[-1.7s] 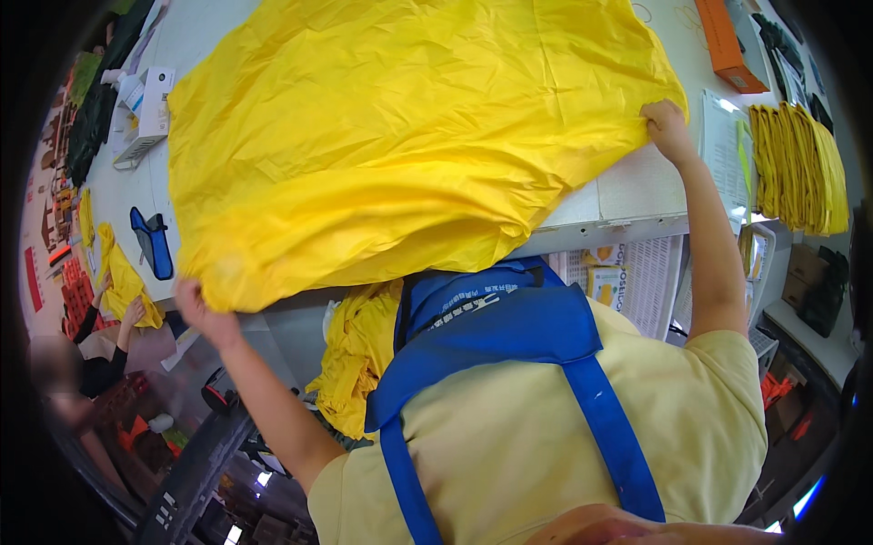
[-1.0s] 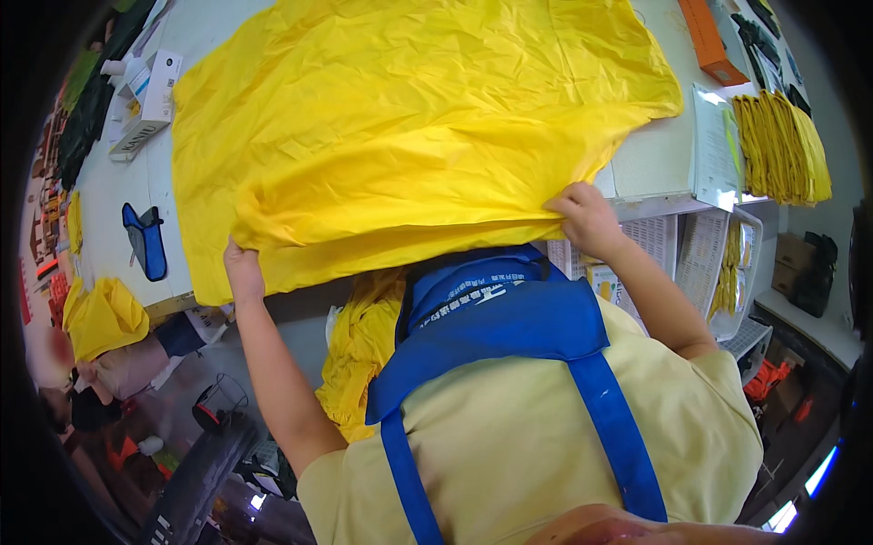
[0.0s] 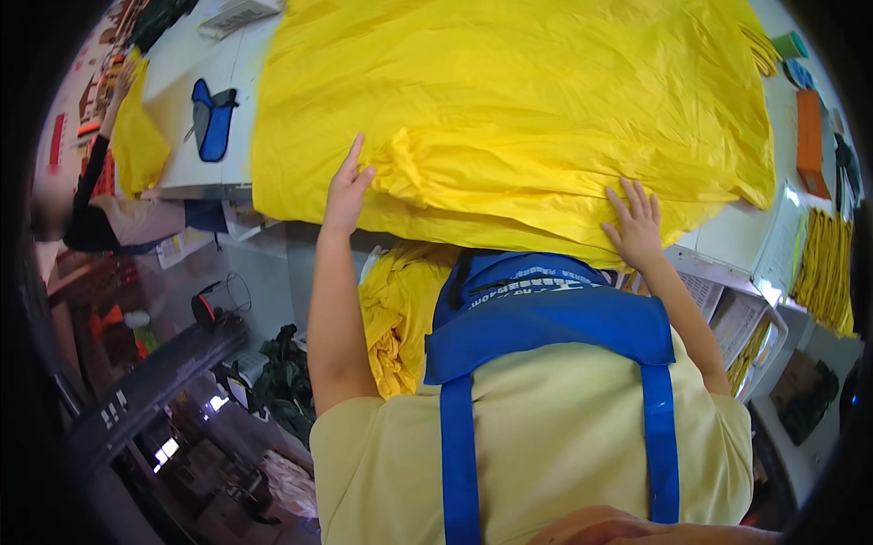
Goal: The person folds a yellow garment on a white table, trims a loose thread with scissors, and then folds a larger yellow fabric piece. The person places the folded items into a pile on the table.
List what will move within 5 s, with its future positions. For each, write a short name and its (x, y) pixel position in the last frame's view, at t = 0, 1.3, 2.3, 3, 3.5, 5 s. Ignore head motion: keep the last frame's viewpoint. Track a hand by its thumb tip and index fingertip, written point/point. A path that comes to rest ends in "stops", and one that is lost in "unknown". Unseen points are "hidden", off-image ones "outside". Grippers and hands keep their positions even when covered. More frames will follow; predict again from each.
large yellow raincoat: (511, 116) (472, 113) (476, 116) (495, 112) (489, 126) (510, 93)
left hand: (374, 169)/(358, 136) (437, 200)/(429, 164) (393, 195)/(386, 187) (361, 156)/(359, 163) (323, 187)/(306, 192) (596, 188)/(609, 179)
right hand: (609, 220)/(614, 190) (503, 154)/(510, 127) outside/(447, 517) (591, 237)/(617, 180) (655, 234)/(666, 207) (678, 120)/(687, 128)

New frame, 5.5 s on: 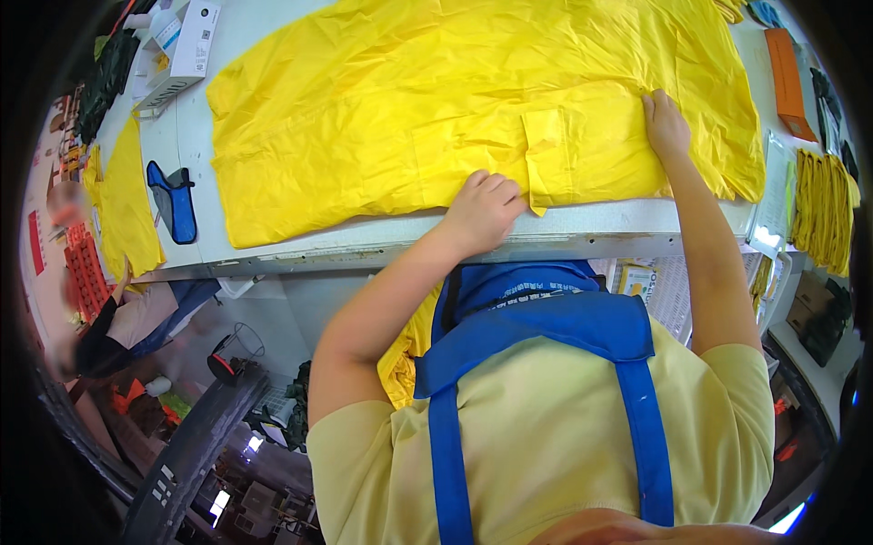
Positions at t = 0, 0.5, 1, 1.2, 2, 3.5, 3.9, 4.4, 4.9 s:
large yellow raincoat: (491, 109) (456, 117) (430, 119) (412, 116) (495, 84) (564, 94) (556, 96) (487, 99) (474, 90)
left hand: (519, 215)/(524, 201) (468, 181)/(452, 144) (337, 157)/(320, 134) (265, 118)/(238, 115) (427, 26)/outside (578, 0)/outside outside (405, 73)/(389, 61) (500, 111)/(489, 78)
right hand: (646, 95)/(656, 101) (623, 128)/(628, 101) (623, 155)/(624, 125) (626, 159)/(629, 129) (676, 30)/(687, 15) (718, 112)/(716, 100) (727, 133)/(723, 122) (491, 66)/(486, 38) (527, 96)/(527, 50)

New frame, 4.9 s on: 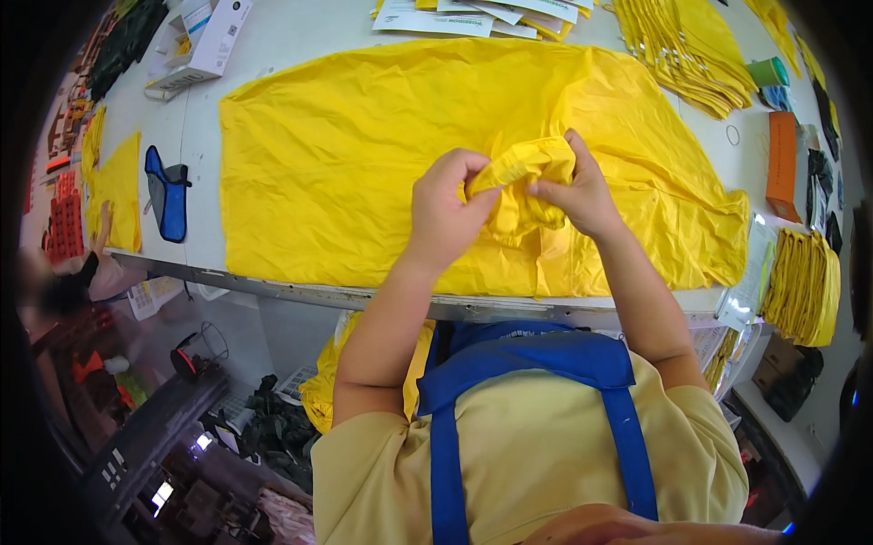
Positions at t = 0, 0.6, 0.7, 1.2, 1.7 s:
large yellow raincoat: (484, 170) (496, 167) (495, 169) (469, 164) (461, 161)
left hand: (505, 197)/(501, 164) (411, 147)/(426, 105) (369, 132)/(372, 89) (354, 109)/(352, 114) (358, 71)/(351, 70)
right hand: (531, 182)/(540, 135) (564, 110)/(568, 84) (582, 90)/(590, 61) (624, 74)/(623, 65) (622, 70)/(624, 64)

